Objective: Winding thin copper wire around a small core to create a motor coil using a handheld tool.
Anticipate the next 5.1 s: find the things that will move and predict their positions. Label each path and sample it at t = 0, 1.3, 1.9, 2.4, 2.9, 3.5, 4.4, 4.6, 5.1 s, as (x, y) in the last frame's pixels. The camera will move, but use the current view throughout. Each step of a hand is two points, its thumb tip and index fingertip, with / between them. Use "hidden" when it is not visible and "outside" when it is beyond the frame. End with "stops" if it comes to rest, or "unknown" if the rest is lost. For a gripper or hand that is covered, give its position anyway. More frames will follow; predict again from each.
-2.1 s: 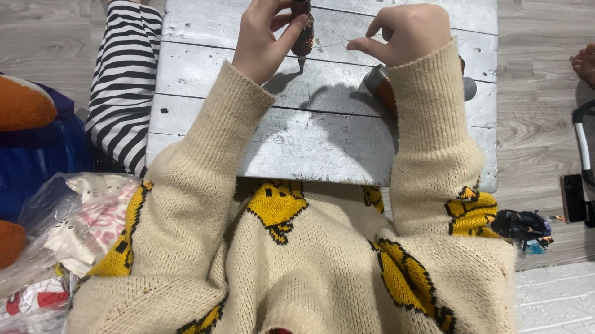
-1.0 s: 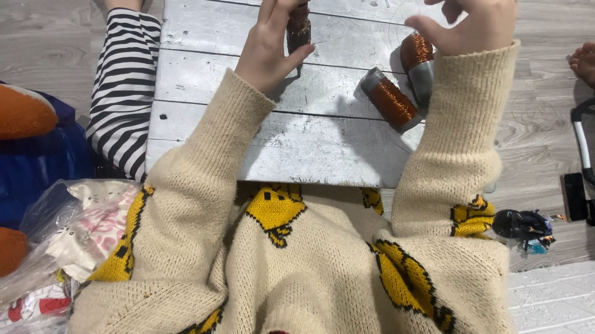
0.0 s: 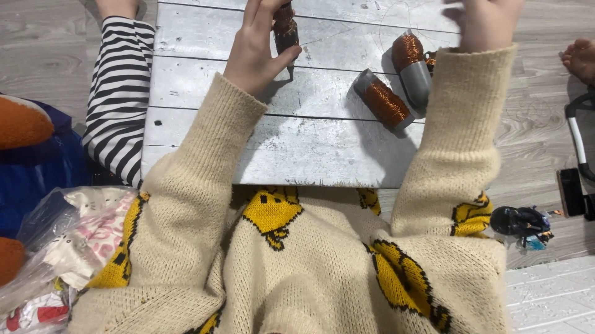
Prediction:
screwdriver-like tool wound with copper wire: (285, 34) (283, 35) (284, 33) (286, 36) (286, 35) (287, 35) (296, 47) (291, 48) (284, 44)
thin copper wire strand: (372, 23) hidden hidden (306, 48) (309, 50) (311, 54) (306, 44) (302, 44) (301, 48)
left hand: (300, 48)/outside (295, 45)/outside (297, 42)/outside (296, 46)/outside (297, 47)/outside (297, 50)/outside (306, 46)/(299, 17) (300, 40)/(292, 4) (288, 21)/outside
right hand: outside (591, 7)/outside (384, 34)/(373, 18) (312, 48)/(311, 47) (315, 48)/(316, 49) (319, 57)/(320, 62) (311, 49)/(302, 32) (309, 51)/(298, 42) (307, 55)/(296, 41)

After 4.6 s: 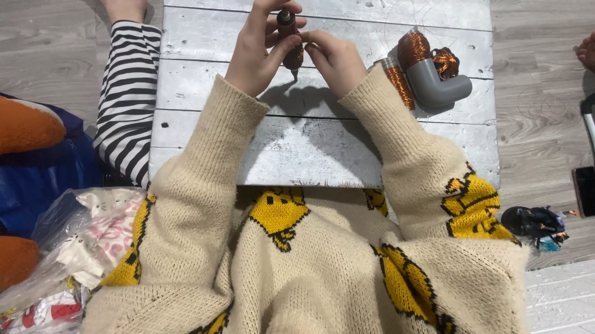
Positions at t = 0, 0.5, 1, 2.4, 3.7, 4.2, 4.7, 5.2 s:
screwdriver-like tool wound with copper wire: (291, 46) (284, 43) (288, 45) (287, 49) (291, 58) (286, 51) stops
thin copper wire strand: (304, 42) (302, 47) (302, 50) (301, 54) (305, 60) (303, 54) (298, 59) (303, 53)
left hand: (301, 38)/(290, 2) (288, 19)/outside (287, 23)/outside (289, 32)/(287, 6) (305, 55)/(292, 31) (291, 33)/(282, 12) (293, 34)/(278, 5) (287, 30)/(288, 5)
right hand: (311, 50)/(300, 40) (309, 54)/(298, 39) (308, 56)/(303, 39) (305, 62)/(299, 40) (308, 58)/(306, 51) (309, 55)/(304, 39) (300, 63)/(303, 51) (311, 54)/(305, 43)

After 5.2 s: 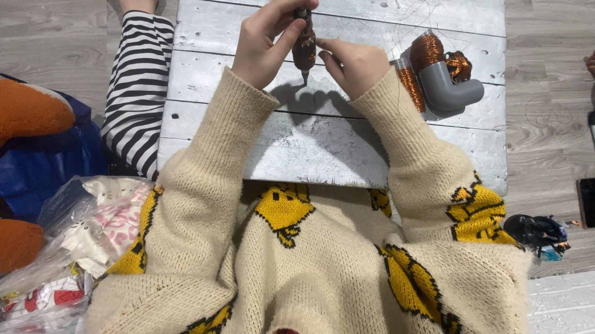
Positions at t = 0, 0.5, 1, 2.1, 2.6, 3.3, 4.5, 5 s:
left hand: (306, 26)/(311, 1) (307, 26)/(306, 1) (312, 30)/(312, 12) (309, 28)/(301, 8) (314, 40)/(310, 14) (314, 44)/(298, 20) (313, 34)/(300, 10) (303, 24)/(301, 6)
right hand: (327, 52)/(322, 40) (320, 55)/(324, 53) (320, 60)/(320, 49) (317, 60)/(321, 56) (324, 57)/(329, 59) (326, 51)/(331, 42) (329, 47)/(337, 50) (328, 49)/(337, 50)

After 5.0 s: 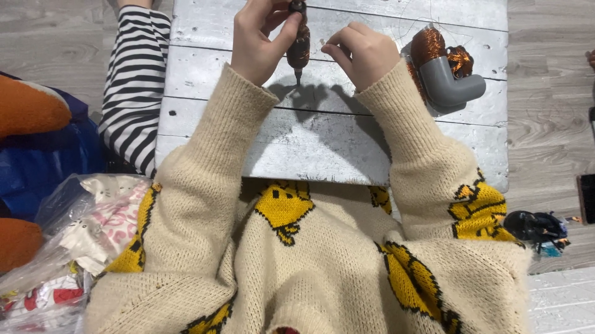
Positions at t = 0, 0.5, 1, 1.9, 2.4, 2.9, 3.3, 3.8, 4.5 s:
thin copper wire strand: (323, 45) (323, 45) (326, 44) (319, 52) (310, 54) (312, 57) stops
left hand: (300, 18)/(298, 0) (297, 7)/outside (307, 21)/(301, 2) (308, 26)/(307, 8) (305, 27)/(300, 5) (301, 24)/(307, 3) (308, 29)/(303, 5) (307, 28)/(304, 10) (301, 22)/(302, 9)
right hand: (327, 44)/(336, 46) (328, 43)/(335, 45) (332, 41)/(346, 47) (324, 53)/(329, 50) (314, 56)/(318, 55) (308, 66)/(311, 40) (308, 65)/(310, 48) (311, 66)/(308, 54) (318, 60)/(323, 60)

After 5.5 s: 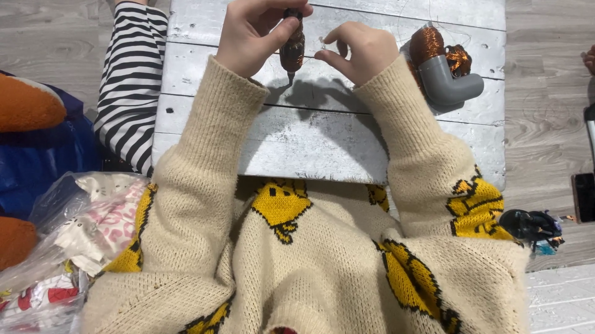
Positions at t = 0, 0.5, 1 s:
right hand: (318, 52)/(331, 41) (324, 46)/(341, 52) (324, 48)/(339, 50)

